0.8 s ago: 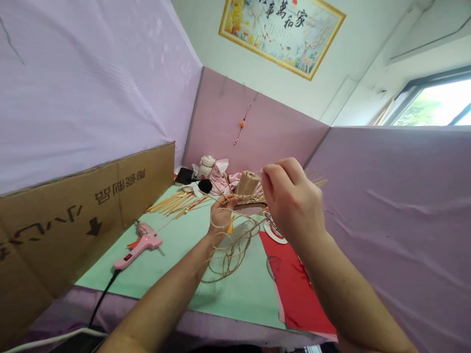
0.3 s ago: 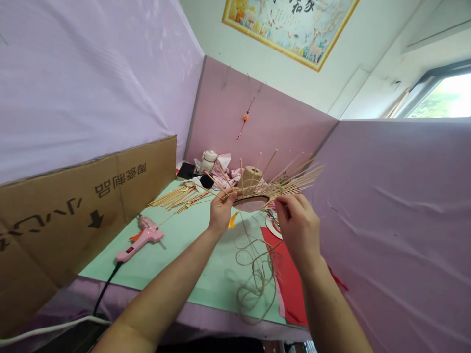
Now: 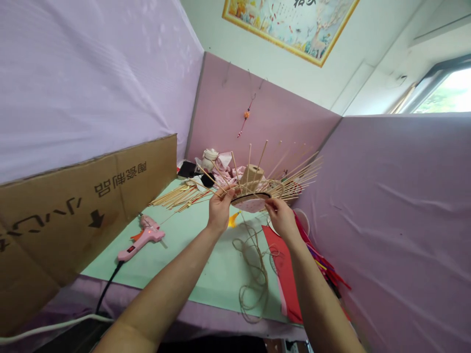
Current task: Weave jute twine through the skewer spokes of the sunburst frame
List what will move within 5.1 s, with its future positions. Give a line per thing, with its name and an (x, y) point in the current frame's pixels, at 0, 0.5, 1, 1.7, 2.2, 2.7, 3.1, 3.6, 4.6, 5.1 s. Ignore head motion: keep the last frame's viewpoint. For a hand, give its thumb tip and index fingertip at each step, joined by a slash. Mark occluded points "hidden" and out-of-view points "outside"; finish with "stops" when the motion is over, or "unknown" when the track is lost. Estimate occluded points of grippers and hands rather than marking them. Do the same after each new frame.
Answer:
skewer sunburst frame: (252, 197) (248, 197) (246, 197) (252, 196) (257, 195) (259, 198) (257, 202) stops
loose jute twine strand: (254, 265) (254, 263) (255, 264) (254, 264) (257, 278) (250, 289) stops
pink hot glue gun: (144, 238) (144, 238) (144, 238) (144, 238) (144, 238) (144, 238) (144, 238) (144, 238) (149, 236) (154, 233)
left hand: (234, 189)/(234, 185) (238, 192)/(235, 186) (235, 189)/(233, 188) (240, 193)/(236, 187) (240, 189)/(235, 184) (244, 197)/(233, 185) (235, 199)/(234, 197) (241, 207)/(237, 205) (160, 245)/(157, 233) (153, 241)/(152, 234)
right hand: (268, 204)/(265, 204) (248, 188)/(249, 191) (247, 189)/(248, 193) (253, 206)/(254, 204) (258, 213)/(255, 219) (266, 202)/(262, 199) (266, 204)/(260, 199) (263, 205)/(257, 199) (266, 208)/(261, 202) (266, 208)/(260, 203)

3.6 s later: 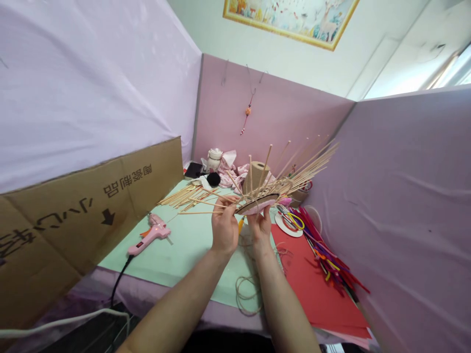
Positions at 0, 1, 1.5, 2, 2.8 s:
pink hot glue gun: (152, 235) (156, 233) (160, 231) (212, 265) (236, 244)
left hand: (236, 203)/(233, 202) (163, 241)/(161, 230) (157, 237)/(158, 232) (217, 284)/(213, 266) (237, 260)/(235, 250)

